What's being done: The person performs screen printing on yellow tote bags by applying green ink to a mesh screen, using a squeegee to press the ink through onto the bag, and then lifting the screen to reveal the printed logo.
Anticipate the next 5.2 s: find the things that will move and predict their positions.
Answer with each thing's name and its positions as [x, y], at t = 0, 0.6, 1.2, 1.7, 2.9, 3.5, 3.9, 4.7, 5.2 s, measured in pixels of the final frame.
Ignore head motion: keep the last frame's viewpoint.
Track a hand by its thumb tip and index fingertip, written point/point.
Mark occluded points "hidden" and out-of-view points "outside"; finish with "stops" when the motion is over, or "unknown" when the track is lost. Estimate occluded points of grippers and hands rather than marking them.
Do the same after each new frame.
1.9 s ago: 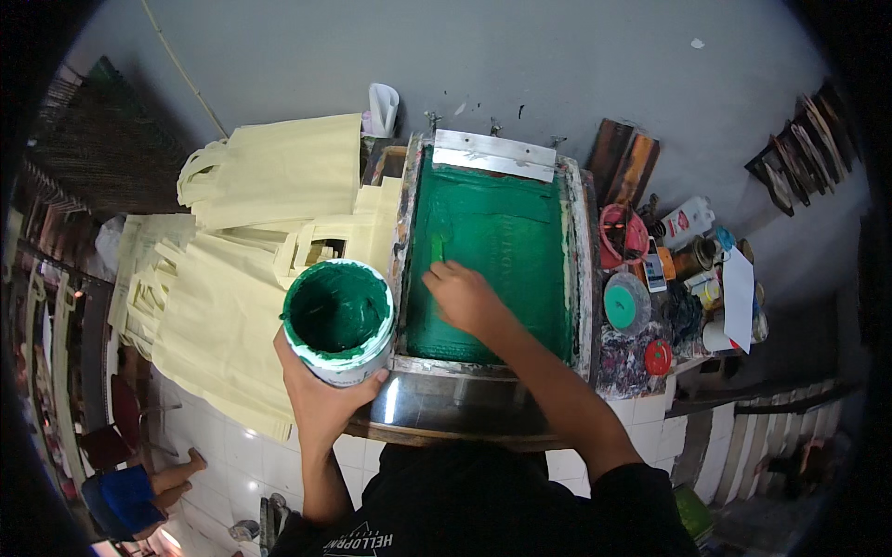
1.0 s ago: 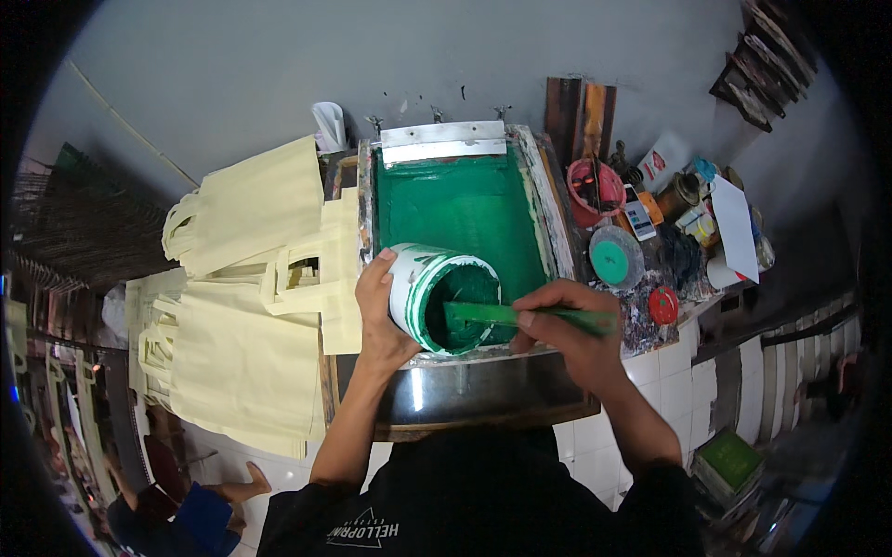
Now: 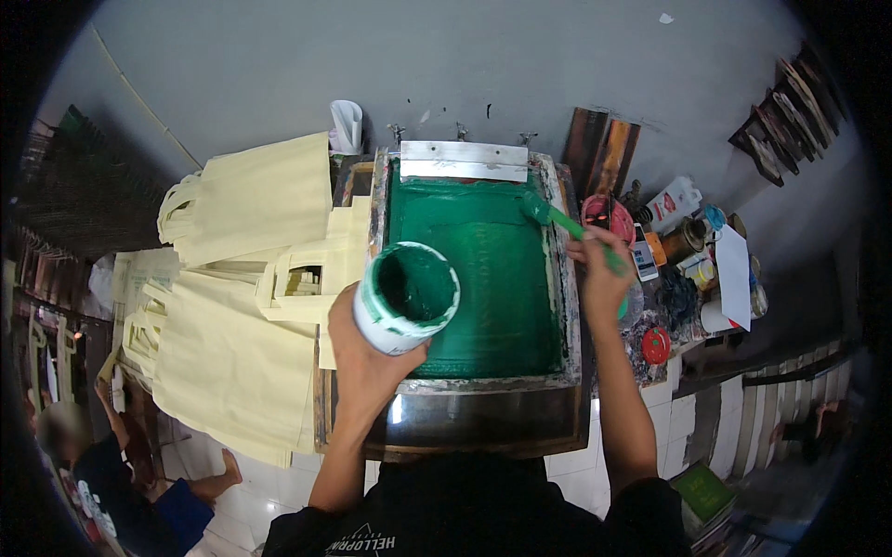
white jar of green ink: [407, 295] [334, 372] [679, 370] [672, 351] [641, 357] stops
green spatula: [569, 226] [434, 291] [712, 325] [709, 326] [637, 307] [531, 315] [536, 343] [548, 278] [561, 228]
aluminium squeegee: [464, 163] [464, 163] [464, 163] [464, 163] [467, 172] [437, 186] [441, 204] [444, 235] [428, 242]
left hand: [423, 341]/[363, 285] [379, 384]/[297, 341] [616, 393]/[580, 322] [626, 370]/[615, 329] [435, 167]/[424, 157] [414, 220]/[401, 223] [434, 246]/[421, 244] [440, 294]/[430, 285] [412, 296]/[400, 290]
right hand: [587, 241]/[589, 230] [451, 327]/[435, 307] [771, 344]/[762, 331] [747, 345]/[738, 335] [682, 347]/[675, 331] [575, 351]/[568, 339] [573, 385]/[570, 371] [592, 347]/[584, 324] [613, 305]/[601, 279]

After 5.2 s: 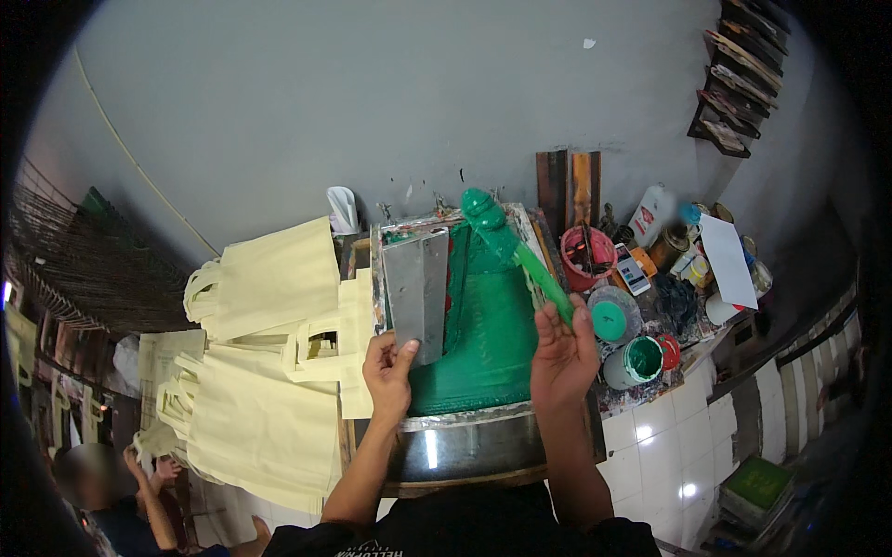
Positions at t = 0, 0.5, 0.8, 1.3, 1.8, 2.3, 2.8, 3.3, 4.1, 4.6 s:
green spatula: [527, 260] [557, 280] [549, 281] [657, 322] [676, 362] [654, 357] stops
aluminium squeegee: [422, 295] [438, 296] [460, 316] [431, 299] [418, 282] [495, 335] [443, 231] [441, 260] [461, 375] [470, 392]
left hand: [414, 342]/[405, 339] [418, 320]/[406, 323] [447, 332]/[440, 330] [408, 318]/[397, 318] [389, 302]/[381, 304] [456, 357]/[466, 341] [418, 232]/[416, 223] [416, 265]/[413, 259] [428, 384]/[426, 376] [425, 432]/[376, 383]
right hand: [586, 315]/[571, 296] [613, 313]/[601, 301] [606, 310]/[595, 298] [697, 367]/[689, 350] [704, 363]/[704, 361] [519, 337]/[517, 315] [467, 228]/[484, 220] [459, 264]/[487, 253] [483, 378]/[512, 364] [517, 396]/[515, 380]

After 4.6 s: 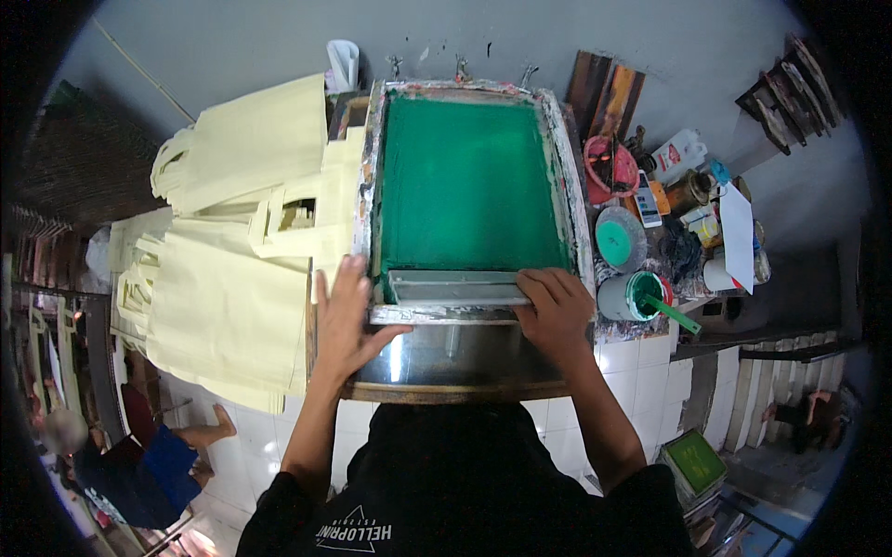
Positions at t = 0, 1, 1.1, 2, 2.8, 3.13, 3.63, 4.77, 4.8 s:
aluminium squeegee: [467, 287] hidden hidden hidden hidden hidden hidden [454, 241] [451, 225]
screen printing frame with green mesh: [471, 198] [511, 10] [502, 7] [489, 1] [472, 5] [474, 9] [475, 9] [461, 198] [459, 198]
yellow tote bag: [340, 195] [450, 177] [448, 179] [214, 242] stops
yellow tote bag: hidden [455, 276] [455, 276] [455, 276] [442, 208] [444, 209] [448, 209] [337, 212] [337, 212]
left hand: [405, 326]/[356, 263] [363, 231]/[335, 225] [356, 227]/[336, 224] [210, 266]/[175, 265] [506, 150]/[513, 137] [553, 195]/[531, 148] [560, 195]/[533, 147] [441, 332]/[448, 344] [440, 332]/[448, 344]
right hand: [517, 301]/[520, 282] outside outside outside outside outside outside [482, 247]/[510, 236] [481, 234]/[508, 223]

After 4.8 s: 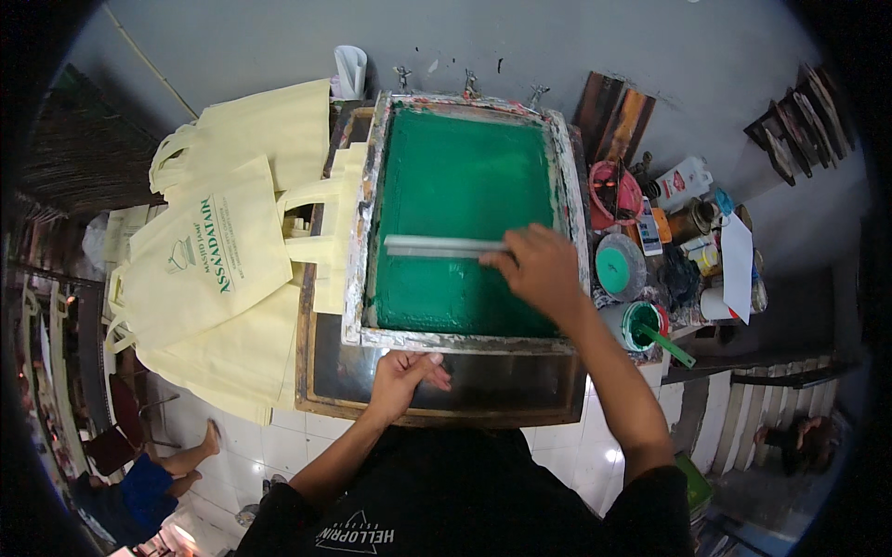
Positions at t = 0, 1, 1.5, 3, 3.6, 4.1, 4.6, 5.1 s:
aluminium squeegee: [454, 248] [464, 160] [459, 277] hidden outside outside outside outside
screen printing frame with green mesh: [464, 219] [470, 223] [470, 223] [532, 34] [506, 15] [515, 22] [514, 24] [549, 63]
yellow tote bag: [337, 226] [337, 226] [337, 226] [317, 238] [194, 266] stops
yellow tote bag: [580, 297] [580, 297] [580, 297] [580, 297] [412, 248] [459, 231] [456, 231] [356, 166]
left hand: [435, 356]/[442, 368] [438, 156]/[433, 150] [426, 280]/[419, 271] [191, 234]/[182, 228] [513, 219]/[486, 173] [560, 222]/[537, 169] [570, 222]/[544, 169] [581, 180]/[570, 155]
right hand: [485, 260]/[513, 250] [477, 173]/[516, 166] [473, 289]/[516, 280] outside outside outside outside [622, 19]/[633, 25]

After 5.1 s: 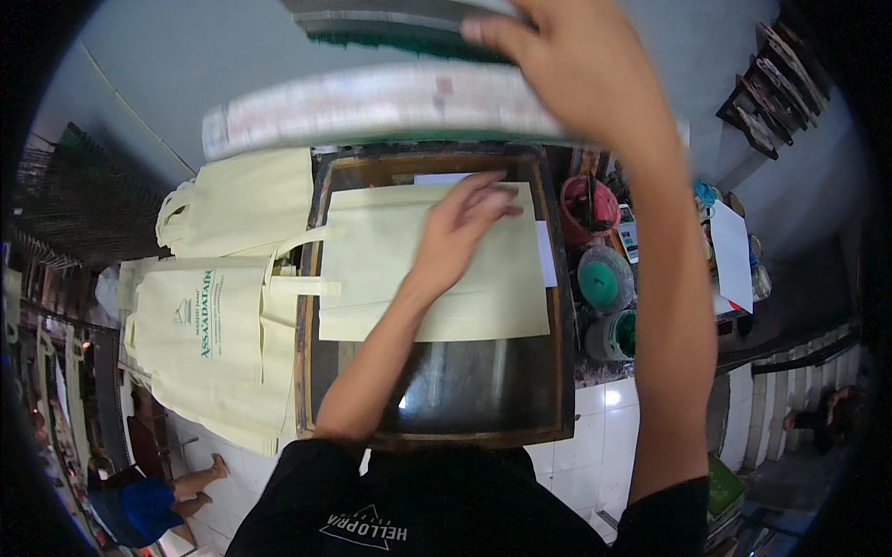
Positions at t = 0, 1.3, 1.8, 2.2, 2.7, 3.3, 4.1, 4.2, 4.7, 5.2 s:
aluminium squeegee: [418, 25] [419, 171] [402, 167] [414, 223] [420, 353] [381, 190] hidden hidden hidden hidden
screen printing frame with green mesh: [439, 100] [428, 261] [416, 259] [416, 259] [416, 259] [397, 220] [442, 67] [438, 67] [423, 63] [420, 68]
yellow tote bag: [433, 262] [433, 262] [433, 262] [433, 262] [433, 262] [433, 262] [227, 331] [202, 344] [184, 350] [184, 350]
bunch of yellow tote bags: [244, 203] [244, 203] [244, 203] [244, 203] [244, 203] [244, 203] [244, 203] [244, 203] [230, 216] [208, 211]
left hand: [504, 200]/[501, 178] [416, 387]/[430, 392] [377, 179]/[367, 157] [389, 229]/[384, 221] [390, 361]/[385, 351] [321, 298]/[260, 247] [145, 339]/[142, 339] [123, 342]/[111, 332] [290, 246]/[290, 227] [188, 213]/[189, 211]
right hand: [477, 37]/[505, 35] [443, 177]/[452, 168] [418, 177]/[445, 167] [429, 230]/[459, 218] [454, 357]/[467, 342] [491, 187]/[469, 149] outside outside outside outside

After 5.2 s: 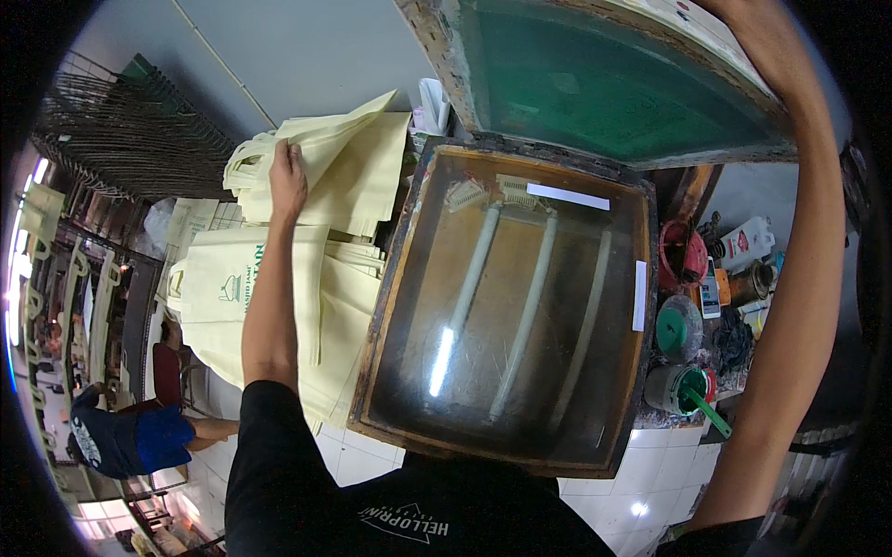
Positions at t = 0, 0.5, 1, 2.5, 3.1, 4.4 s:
aluminium squeegee: hidden hidden outside hidden [581, 98] [520, 350]
screen printing frame with green mesh: [606, 81] [611, 81] [618, 84] [594, 92] [540, 187] [506, 252]
bunch of yellow tote bags: [318, 150] [389, 219] [505, 271] [528, 276] [579, 333] hidden
left hand: [295, 147]/[295, 144] [423, 276]/[435, 257] [582, 374]/[598, 359] [641, 281]/[620, 221] [565, 266]/[571, 243] [400, 392]/[407, 400]
right hand: outside outside [695, 1]/outside [693, 8]/outside [637, 151]/[648, 139] [515, 370]/[524, 357]

